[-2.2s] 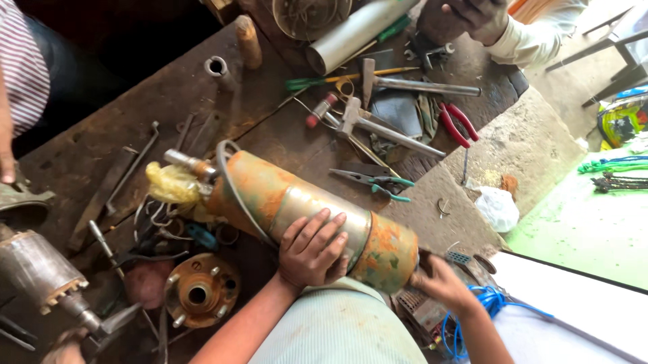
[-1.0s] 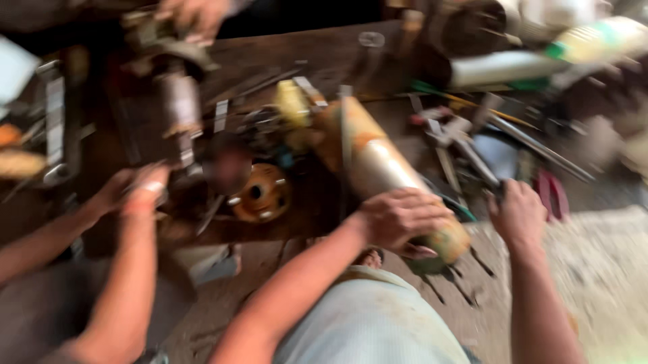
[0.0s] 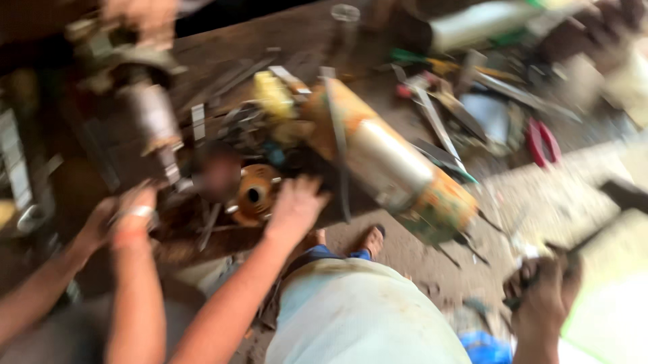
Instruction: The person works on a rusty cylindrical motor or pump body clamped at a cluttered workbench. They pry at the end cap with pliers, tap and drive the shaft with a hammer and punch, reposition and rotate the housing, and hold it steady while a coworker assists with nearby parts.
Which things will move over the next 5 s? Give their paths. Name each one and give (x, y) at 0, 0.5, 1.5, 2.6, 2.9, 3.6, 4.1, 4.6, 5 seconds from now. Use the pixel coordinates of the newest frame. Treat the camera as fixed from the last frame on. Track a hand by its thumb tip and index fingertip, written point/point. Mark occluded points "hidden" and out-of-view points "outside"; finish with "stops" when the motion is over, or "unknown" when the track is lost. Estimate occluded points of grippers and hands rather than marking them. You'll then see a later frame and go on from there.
rusty cylindrical pump motor: (387, 164) (387, 164) (387, 164) (387, 164) (387, 164) (387, 164) (387, 164) (378, 170) (370, 173)
steel club hammer: (592, 231) outside (525, 308) (511, 305) (577, 325) (487, 140) (480, 148) stops
thin steel punch: (342, 197) (376, 214) (499, 248) (482, 241) (501, 251) (310, 205) (316, 198) (321, 191) (321, 191)
left hand: (314, 205)/(325, 194) (381, 231)/(403, 228) (495, 249)/(489, 247) (485, 243)/(479, 245) (512, 264)/(500, 261) (310, 207)/(303, 195) (289, 150)/(287, 145) (305, 87)/(299, 81) (285, 96)/(286, 76)
right hand: (555, 262)/(551, 255) outside/(577, 348) (512, 307)/(504, 301) (502, 302)/(494, 307) (562, 312)/(552, 311) (484, 155)/(495, 133) (461, 240)/(480, 205) (454, 269)/(477, 217) (415, 291)/(454, 246)

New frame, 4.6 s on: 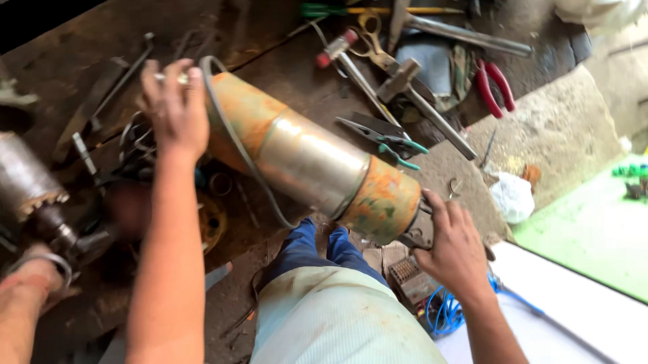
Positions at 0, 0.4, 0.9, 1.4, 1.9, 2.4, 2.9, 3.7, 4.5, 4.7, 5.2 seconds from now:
rusty cylindrical pump motor: (309, 165) (298, 172) (296, 171) (297, 171) (300, 172) (299, 174) (299, 174) (308, 169) (305, 168) stops
left hand: (195, 78)/(190, 68) (173, 95)/(168, 66) (174, 70)/(158, 68) (191, 68)/(179, 78) (195, 67)/(172, 88) (189, 66)/(192, 88) (187, 70)/(195, 84) (210, 73)/(198, 77) (348, 213)/(330, 171) (384, 260)/(370, 189) (385, 253)/(350, 196)
right hand: (415, 249)/(431, 189) (377, 285)/(411, 227) (347, 262)/(400, 197) (356, 270)/(400, 192) (371, 278)/(412, 194) (369, 278)/(410, 199) (370, 279)/(410, 199) (380, 258)/(410, 192) (374, 254)/(436, 204) (394, 257)/(455, 212) (399, 244)/(420, 219)

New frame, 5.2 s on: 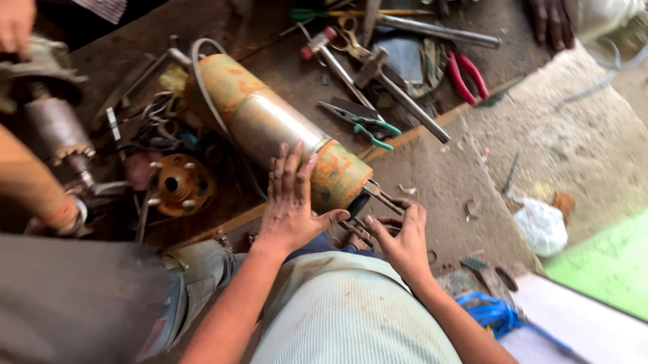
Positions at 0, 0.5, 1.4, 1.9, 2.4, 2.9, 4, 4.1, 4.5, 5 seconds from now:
rusty cylindrical pump motor: (275, 129) (275, 132) (275, 131) (275, 129) (274, 131) (278, 132) (267, 100) (269, 100) (260, 113) (286, 102)
yellow plastic bag: (175, 80) (175, 80) (175, 80) (175, 80) (175, 80) (175, 80) (175, 80) (175, 80) (180, 80) (134, 89)
left hand: (348, 217)/(312, 155) (348, 209)/(303, 154) (346, 210)/(303, 159) (347, 211)/(301, 158) (355, 210)/(294, 163) (362, 208)/(297, 157) (318, 171)/(271, 117) (271, 157)/(240, 127) (202, 108)/(182, 95) (133, 95)/(149, 85)
right hand: (371, 219)/(396, 201) (374, 207)/(378, 188) (359, 202)/(364, 196) (357, 206)/(366, 196) (388, 207)/(399, 203) (375, 186)/(380, 178) (361, 157)/(373, 143) (354, 161)/(366, 137) (307, 183)/(307, 139) (350, 146)/(357, 119)

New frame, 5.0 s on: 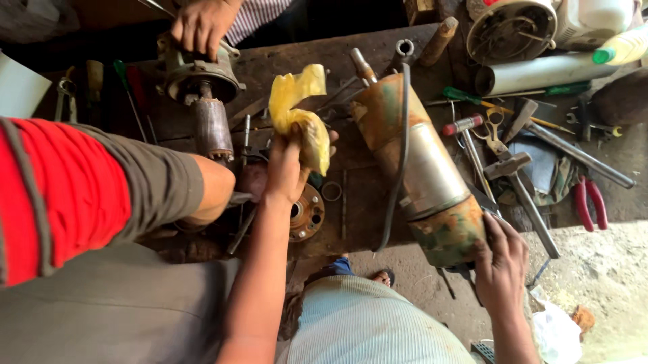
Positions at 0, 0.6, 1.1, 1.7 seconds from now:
yellow plastic bag: (304, 121) (312, 145) (312, 146) (316, 140)
left hand: (300, 126)/(309, 117) (297, 146)/(322, 128) (304, 152)/(325, 140) (333, 165)/(328, 154)

